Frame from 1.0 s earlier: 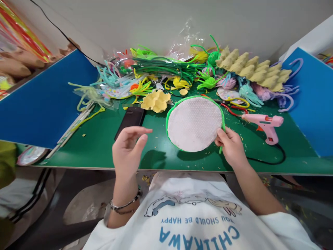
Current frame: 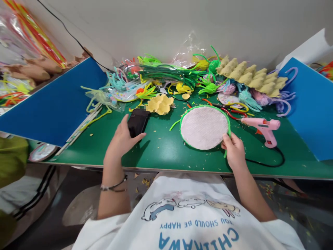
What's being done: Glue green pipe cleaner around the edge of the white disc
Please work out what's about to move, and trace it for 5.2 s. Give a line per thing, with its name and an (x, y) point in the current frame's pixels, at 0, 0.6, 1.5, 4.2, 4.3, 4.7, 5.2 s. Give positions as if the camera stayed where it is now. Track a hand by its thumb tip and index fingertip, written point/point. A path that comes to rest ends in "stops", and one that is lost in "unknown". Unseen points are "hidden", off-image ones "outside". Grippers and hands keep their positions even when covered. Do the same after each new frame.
white disc: (204, 128) (202, 131) (204, 131) (208, 130) (208, 131) (205, 134) (188, 133)
long green pipe cleaner: (206, 106) (202, 110) (203, 110) (209, 109) (208, 113) (209, 124) (194, 124)
left hand: (144, 133)/(126, 115) (147, 121)/(133, 111) (133, 133)/(123, 116) unknown
right hand: (222, 133)/(219, 136) (219, 135)/(217, 138) (220, 136)/(218, 139) (227, 133)/(228, 141) (227, 133)/(230, 140) (215, 131)/(212, 131) (200, 128)/(201, 130)

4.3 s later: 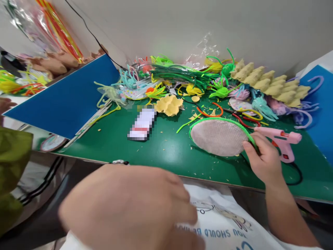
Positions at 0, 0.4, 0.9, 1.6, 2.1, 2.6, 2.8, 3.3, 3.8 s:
white disc: (220, 138) (218, 142) (201, 140) (195, 136) (202, 132) (208, 130) (210, 135) (211, 136) (214, 136)
long green pipe cleaner: (221, 119) (223, 131) (209, 131) (198, 124) (203, 121) (208, 120) (211, 122) (214, 125) (217, 125)
left hand: outside (224, 154)/(224, 122) (219, 149)/(205, 135) (233, 168)/(223, 181) (230, 173)/(219, 186) (223, 171)/(235, 163) (214, 138)/(214, 115) (218, 134)/(218, 115) (217, 133)/(215, 116)
right hand: (242, 143)/(244, 150) (230, 139)/(225, 139) (213, 135)/(213, 137) (211, 128)/(212, 132) (217, 127)/(220, 131) (221, 126)/(223, 130) (219, 127)/(219, 130) (215, 129)/(209, 126) (219, 127)/(214, 125)

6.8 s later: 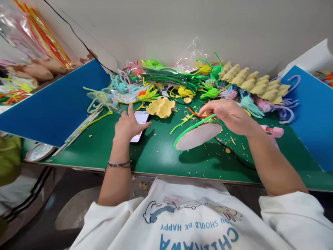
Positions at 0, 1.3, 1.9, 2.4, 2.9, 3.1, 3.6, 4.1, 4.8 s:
white disc: (199, 136) (203, 140) (204, 136) (204, 133) (206, 138) (205, 139) (207, 141) stops
long green pipe cleaner: (199, 124) (202, 131) (208, 121) (209, 115) (210, 117) (207, 116) (205, 119) (214, 123) (210, 116)
left hand: (151, 122)/(130, 104) (153, 122)/(138, 105) (210, 144)/(204, 123) (198, 132)/(196, 129) (198, 135)/(197, 131) (197, 137)/(196, 130) (200, 139)/(209, 122) (195, 134)/(207, 117) (195, 135)/(207, 115)
right hand: (215, 107)/(200, 118) (211, 97)/(202, 113) (206, 95)/(200, 109) (210, 87)/(201, 100) (202, 75)/(202, 93) (193, 75)/(197, 91) (186, 91)/(186, 104) (203, 83)/(197, 94) (218, 106)/(211, 106)

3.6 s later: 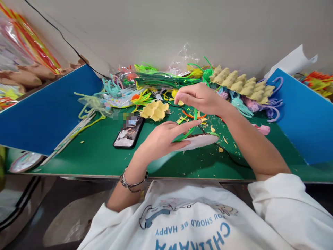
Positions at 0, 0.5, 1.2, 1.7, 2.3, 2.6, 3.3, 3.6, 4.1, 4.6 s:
long green pipe cleaner: (195, 121) (204, 124) (200, 117) (191, 114) (193, 115) (201, 122) (207, 121) (196, 122) (195, 131) (195, 128)
pink hot glue gun: (262, 130) (262, 130) (262, 130) (262, 130) (262, 130) (262, 130) (262, 130) (265, 139) (269, 150) (261, 147)
left hand: (192, 139)/(199, 123) (187, 135)/(197, 119) (187, 136)/(197, 116) (192, 143)/(201, 119) (192, 143)/(196, 120) (190, 142)/(195, 126) (194, 141)/(202, 127) (186, 140)/(195, 127) (194, 144)/(199, 130) (198, 142)/(199, 129)
right hand: (174, 95)/(177, 106) (191, 87)/(187, 97) (207, 108)/(200, 108) (195, 104)/(193, 104) (199, 108)/(197, 108) (234, 99)/(231, 99) (265, 140)/(271, 136) (253, 143)/(265, 136) (255, 143)/(261, 137) (250, 140)/(258, 134)

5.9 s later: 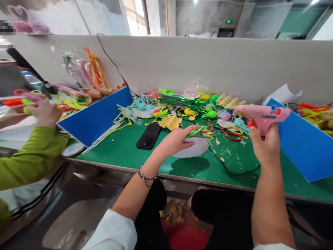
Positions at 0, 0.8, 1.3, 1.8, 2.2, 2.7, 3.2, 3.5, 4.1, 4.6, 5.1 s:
pink hot glue gun: (263, 116) (229, 121) (221, 123) (218, 123) (219, 122) (218, 121) (217, 122) (218, 121) (221, 121) stops
left hand: (193, 142)/(200, 127) (189, 142)/(191, 125) (191, 143)/(193, 125) (191, 142)/(193, 126) (192, 144)/(194, 126) (191, 143)/(192, 122) stops
right hand: (246, 127)/(261, 114) (219, 133)/(236, 132) (217, 136)/(226, 127) (215, 136)/(225, 121) (218, 137)/(227, 118) (217, 135)/(226, 119) (218, 134)/(226, 118) (218, 134)/(227, 117) (221, 134)/(230, 118) (222, 133)/(232, 118) (224, 132)/(232, 117)

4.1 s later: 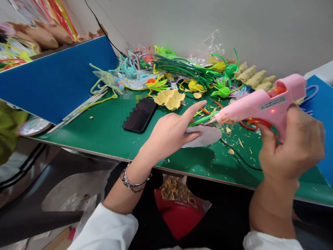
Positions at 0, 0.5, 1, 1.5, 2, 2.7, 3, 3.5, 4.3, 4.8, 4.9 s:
white disc: (203, 135) (202, 135) (201, 135) (200, 134) (198, 134) (197, 135) stops
long green pipe cleaner: (203, 120) (201, 118) (201, 117) (200, 116) (198, 114) (197, 114) (196, 114) (200, 117) stops
pink hot glue gun: (270, 106) (270, 105) (269, 104) (271, 104) (270, 104) (271, 106) (274, 106) (273, 107) (277, 110) stops
left hand: (197, 132)/(203, 103) (196, 131)/(201, 102) (194, 131)/(200, 101) (193, 131)/(198, 101) (191, 129)/(194, 100) (190, 131)/(194, 101) (190, 130)/(194, 101) (193, 133)/(200, 104) stops
right hand: (252, 126)/(284, 100) (252, 125)/(286, 100) (257, 123)/(284, 99) (256, 122)/(287, 99) (258, 123)/(287, 100) (261, 123)/(286, 102) (254, 124)/(292, 99) (248, 129)/(290, 103) (259, 130)/(291, 101) (252, 130)/(291, 105) (253, 130)/(295, 105)

